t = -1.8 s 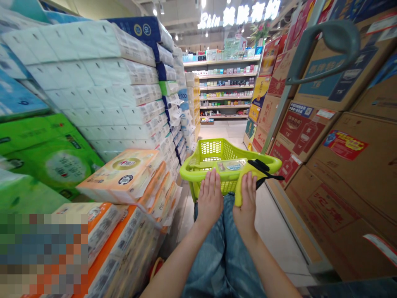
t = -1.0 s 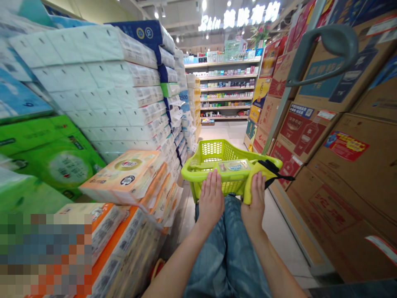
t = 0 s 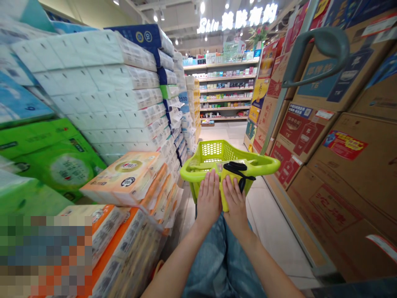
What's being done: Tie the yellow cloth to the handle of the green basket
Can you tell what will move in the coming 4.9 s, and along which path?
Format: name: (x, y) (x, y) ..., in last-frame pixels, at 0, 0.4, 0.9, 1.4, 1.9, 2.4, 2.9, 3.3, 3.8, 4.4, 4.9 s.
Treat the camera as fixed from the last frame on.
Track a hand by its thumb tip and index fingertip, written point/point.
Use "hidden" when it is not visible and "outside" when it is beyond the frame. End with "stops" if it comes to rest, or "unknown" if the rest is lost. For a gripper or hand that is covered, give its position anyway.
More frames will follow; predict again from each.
yellow cloth with black trim: (231, 180) (259, 173) (232, 180) (248, 175) (259, 176) (231, 181) (255, 178) (248, 181) (230, 181) (240, 179) (263, 175)
right hand: (232, 201)/(225, 180) (253, 196)/(253, 175) (233, 202)/(225, 183) (241, 199)/(242, 178) (251, 198)/(251, 178) (231, 203)/(223, 185) (247, 202)/(252, 180) (247, 202)/(241, 183) (228, 204)/(220, 186) (234, 202)/(232, 181) (255, 199)/(260, 177)

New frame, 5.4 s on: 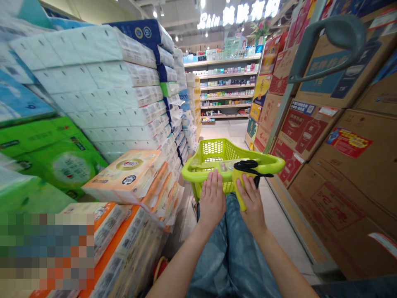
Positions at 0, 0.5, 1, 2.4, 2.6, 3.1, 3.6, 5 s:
green basket shopping cart: (224, 166) (223, 166) (224, 166) (220, 166) (215, 162) (205, 155) (201, 157) (210, 168)
yellow cloth with black trim: (244, 177) (232, 180) (257, 176) (255, 166) (242, 162) (212, 167) (203, 173) (259, 180)
left hand: (220, 192)/(220, 174) (219, 192)/(219, 174) (221, 191)/(220, 174) (204, 181)/(206, 165) (198, 175)/(201, 159) (204, 173)/(210, 159) (197, 177)/(200, 164) (218, 190)/(222, 174)
right hand: (246, 198)/(240, 180) (233, 202)/(226, 182) (250, 201)/(253, 178) (255, 169)/(247, 161) (244, 168)/(237, 158) (212, 171)/(211, 162) (201, 178)/(202, 167) (256, 196)/(252, 178)

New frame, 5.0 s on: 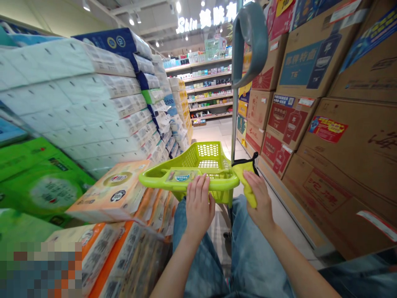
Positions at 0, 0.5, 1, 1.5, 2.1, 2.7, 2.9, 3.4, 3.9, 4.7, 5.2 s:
green basket shopping cart: (198, 172) (191, 173) stops
yellow cloth with black trim: (247, 178) (231, 176) (221, 185) (220, 183) (223, 182) (218, 183) (238, 176) (226, 180) (218, 182) (237, 175) (227, 179)
right hand: (246, 195)/(240, 177) (231, 193)/(234, 172) (225, 202)/(219, 185) (221, 202)/(214, 184) (223, 200)/(216, 182) (221, 202)/(209, 184) (236, 196)/(230, 175) (227, 198)/(218, 179) (218, 201)/(210, 183) (235, 195)/(229, 173) (227, 199)/(216, 180)

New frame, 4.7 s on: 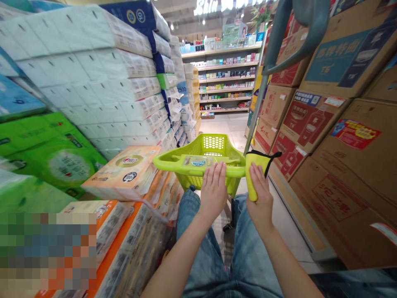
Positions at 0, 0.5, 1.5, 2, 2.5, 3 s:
yellow cloth with black trim: (256, 170) (244, 173) (237, 173) (242, 173) (254, 168) (255, 169)
right hand: (250, 190)/(248, 167) (242, 193)/(234, 172) (235, 193)/(226, 172) (241, 190)/(235, 170) (251, 186)/(248, 165) (251, 187)/(248, 167)

